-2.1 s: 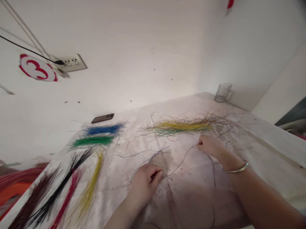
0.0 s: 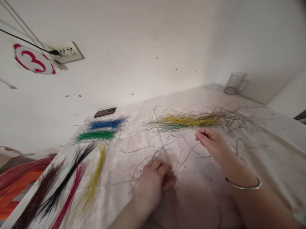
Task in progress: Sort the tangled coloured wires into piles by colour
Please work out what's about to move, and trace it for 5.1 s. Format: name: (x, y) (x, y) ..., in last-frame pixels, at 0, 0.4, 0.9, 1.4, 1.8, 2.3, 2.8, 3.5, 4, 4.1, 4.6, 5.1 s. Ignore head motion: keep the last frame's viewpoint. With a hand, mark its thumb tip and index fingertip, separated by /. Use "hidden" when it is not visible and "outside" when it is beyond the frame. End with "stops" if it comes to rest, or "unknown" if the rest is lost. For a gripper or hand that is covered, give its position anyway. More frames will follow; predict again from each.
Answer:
long brown wire: outside outside outside outside outside outside (186, 205) (170, 173) (173, 185) (175, 187) (184, 193) hidden
left hand: (172, 180)/(171, 168) (167, 174)/(169, 177) (162, 170)/(163, 172) (147, 163)/(148, 164) (144, 155)/(144, 150) outside (167, 209)/(167, 215) (164, 176)/(165, 179) (157, 189)/(160, 194) (159, 192)/(162, 198) (163, 191)/(162, 190) (170, 189)/(170, 190)
right hand: (195, 133)/(197, 139) (195, 133)/(197, 139) (189, 139)/(190, 144) (186, 142)/(187, 148) (186, 142)/(187, 148) (186, 142)/(187, 146) (184, 143)/(186, 148) (178, 177)/(180, 187) (186, 168)/(194, 174) (186, 158)/(193, 165) (191, 137)/(192, 143) (182, 128)/(181, 131)

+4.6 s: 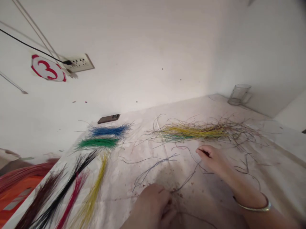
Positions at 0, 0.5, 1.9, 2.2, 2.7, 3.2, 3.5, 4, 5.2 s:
long brown wire: (194, 217) hidden hidden (186, 227) stops
thin blue-grey wire: hidden (202, 146) (201, 113) (186, 153) (186, 166) (225, 172) (222, 172) (211, 172) hidden
left hand: (169, 211)/(168, 210) (176, 210)/(176, 210) (174, 204)/(177, 200) (161, 185)/(170, 177) (164, 185)/(166, 192) (179, 211)/(180, 217) (177, 213)/(176, 214) (173, 219)/(175, 220) (171, 197)/(171, 189)
right hand: (198, 150)/(199, 156) (188, 140)/(187, 142) (195, 118)/(191, 118) (175, 149)/(170, 150) (176, 167)/(171, 166) (242, 167)/(239, 167) (239, 162)/(235, 164) (211, 154)/(209, 158) (174, 193)/(174, 196)

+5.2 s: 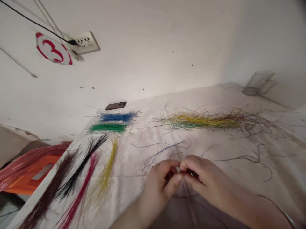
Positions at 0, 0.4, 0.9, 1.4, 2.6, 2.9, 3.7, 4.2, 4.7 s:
thin yellow wire: (178, 169) (176, 171) (141, 164) (155, 167) (176, 163) (167, 160) (177, 162) (174, 160) (178, 159)
left hand: (182, 176)/(181, 170) (161, 156)/(161, 171) (137, 144)/(141, 159) (152, 151)/(156, 163) (174, 165)/(176, 162) (168, 159)/(171, 161) (171, 164)/(174, 154) (172, 162)/(172, 166) (166, 161)/(164, 169)
right hand: (184, 173)/(185, 176) (196, 179)/(199, 186) (189, 198)/(191, 206) (188, 192)/(181, 196) (184, 160)/(182, 164) (189, 172)/(188, 171) (184, 164)/(185, 167) (176, 162)/(178, 165) (191, 158)/(198, 164)

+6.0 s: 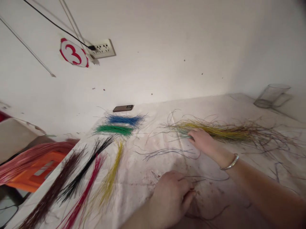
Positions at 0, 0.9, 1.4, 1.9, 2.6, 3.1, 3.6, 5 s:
tangled bundle of mostly yellow wires: (221, 132) (219, 130) (222, 119) (222, 133) stops
left hand: (193, 193)/(191, 198) (191, 195)/(193, 197) (192, 196)/(193, 193) (193, 195)/(191, 197) (191, 197)/(193, 198) (191, 195)/(195, 198) (192, 196)/(196, 199) (178, 166)/(173, 179)
right hand: (189, 138)/(189, 138) (199, 131)/(199, 127) (206, 115)/(208, 113) (200, 142)/(197, 135) (229, 143)/(227, 141) (233, 148)/(232, 151) unknown

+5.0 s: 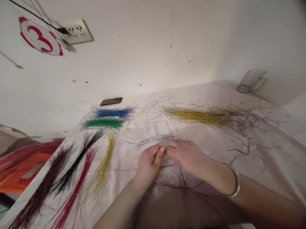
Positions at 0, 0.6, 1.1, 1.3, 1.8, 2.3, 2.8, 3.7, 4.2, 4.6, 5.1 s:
thin yellow wire: (156, 167) (167, 140) (166, 149) (165, 148) (170, 152) (164, 141) (83, 160) (130, 146) hidden hidden hidden
thin green wire: (164, 153) (164, 139) (166, 148) (167, 149) (170, 151) (166, 139) (150, 142) (127, 147) (121, 129) (109, 126) hidden
left hand: (164, 148)/(161, 160) (153, 142)/(154, 151) (157, 144)/(162, 154) (152, 141)/(162, 149) (166, 151)/(170, 165) (151, 142)/(155, 155) (67, 162)/(84, 162) (124, 148)/(127, 142) (128, 141)/(130, 142) (120, 137)/(123, 134) (126, 136)/(123, 135)
right hand: (168, 153)/(171, 157) (184, 146)/(179, 146) unknown

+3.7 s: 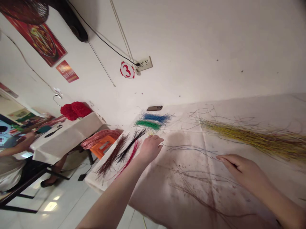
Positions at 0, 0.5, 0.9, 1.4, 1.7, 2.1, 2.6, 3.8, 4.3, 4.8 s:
thin yellow wire: (165, 146) hidden hidden hidden hidden (215, 167) (225, 183) (143, 161) (143, 158) hidden
thin green wire: (163, 145) (159, 130) (152, 126) hidden hidden hidden hidden hidden hidden hidden
left hand: (160, 145)/(163, 142) (164, 141)/(165, 142) (158, 136)/(160, 135) (162, 136)/(159, 135) (167, 131)/(168, 132) (216, 162)/(214, 162) (226, 180)/(225, 182) (145, 152)/(143, 158) (141, 156)/(139, 157) (200, 147)/(198, 148)
right hand: (222, 159)/(217, 159) (220, 157)/(216, 159) (220, 158)/(215, 160) (219, 158)/(215, 161) (218, 158)/(214, 161) (227, 159)/(228, 170) (226, 157)/(240, 171) (249, 148)/(259, 159) (246, 151)/(255, 162) (241, 146)/(245, 157)

